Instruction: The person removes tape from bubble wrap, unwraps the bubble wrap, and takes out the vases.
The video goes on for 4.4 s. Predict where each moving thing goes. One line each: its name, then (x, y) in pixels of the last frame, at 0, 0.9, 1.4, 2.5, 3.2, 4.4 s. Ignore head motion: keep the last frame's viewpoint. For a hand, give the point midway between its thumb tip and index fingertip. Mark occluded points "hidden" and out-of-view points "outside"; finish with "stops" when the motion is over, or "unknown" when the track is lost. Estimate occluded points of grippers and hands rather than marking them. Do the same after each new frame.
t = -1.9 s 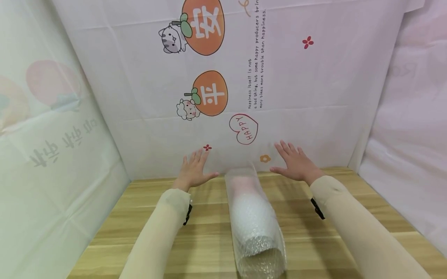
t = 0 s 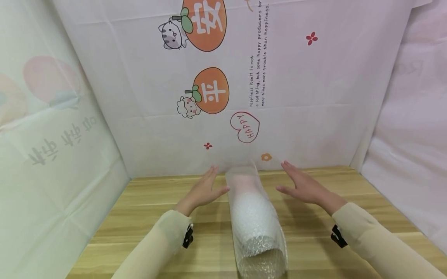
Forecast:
left hand: (227, 177) (235, 187) (241, 192) (243, 199) unknown
right hand: (284, 175) (284, 190) (283, 199) (277, 210) stops

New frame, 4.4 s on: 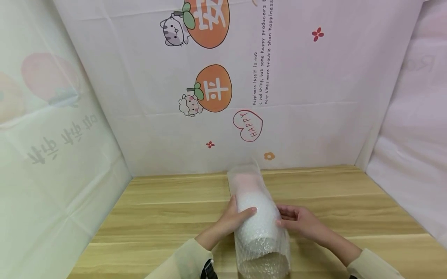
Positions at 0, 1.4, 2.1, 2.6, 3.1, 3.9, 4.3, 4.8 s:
right hand: (281, 214) (281, 214) (282, 214) (283, 213) (285, 214) (287, 206) (286, 200) (280, 198)

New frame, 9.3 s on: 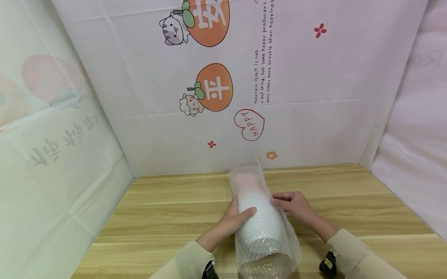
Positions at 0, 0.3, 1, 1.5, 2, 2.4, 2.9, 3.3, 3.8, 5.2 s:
right hand: (276, 199) (276, 198) (276, 198) (277, 198) (277, 198) (280, 196) (282, 189) (276, 187) (272, 185) (270, 186)

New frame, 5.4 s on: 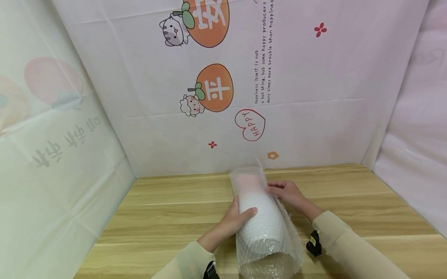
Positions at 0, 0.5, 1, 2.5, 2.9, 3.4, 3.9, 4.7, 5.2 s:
right hand: (271, 186) (273, 186) (274, 186) (275, 173) (271, 173) (267, 173) stops

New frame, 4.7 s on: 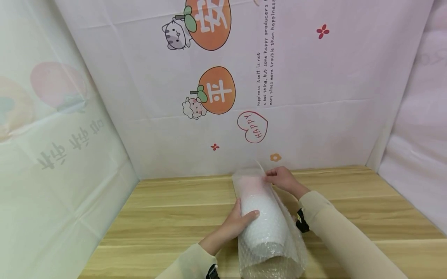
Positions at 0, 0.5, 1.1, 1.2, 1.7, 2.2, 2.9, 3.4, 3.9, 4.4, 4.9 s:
right hand: (268, 177) (269, 177) (268, 177) (268, 177) (268, 178) (270, 180) (270, 177) (271, 177) (276, 176) (279, 178) (282, 184)

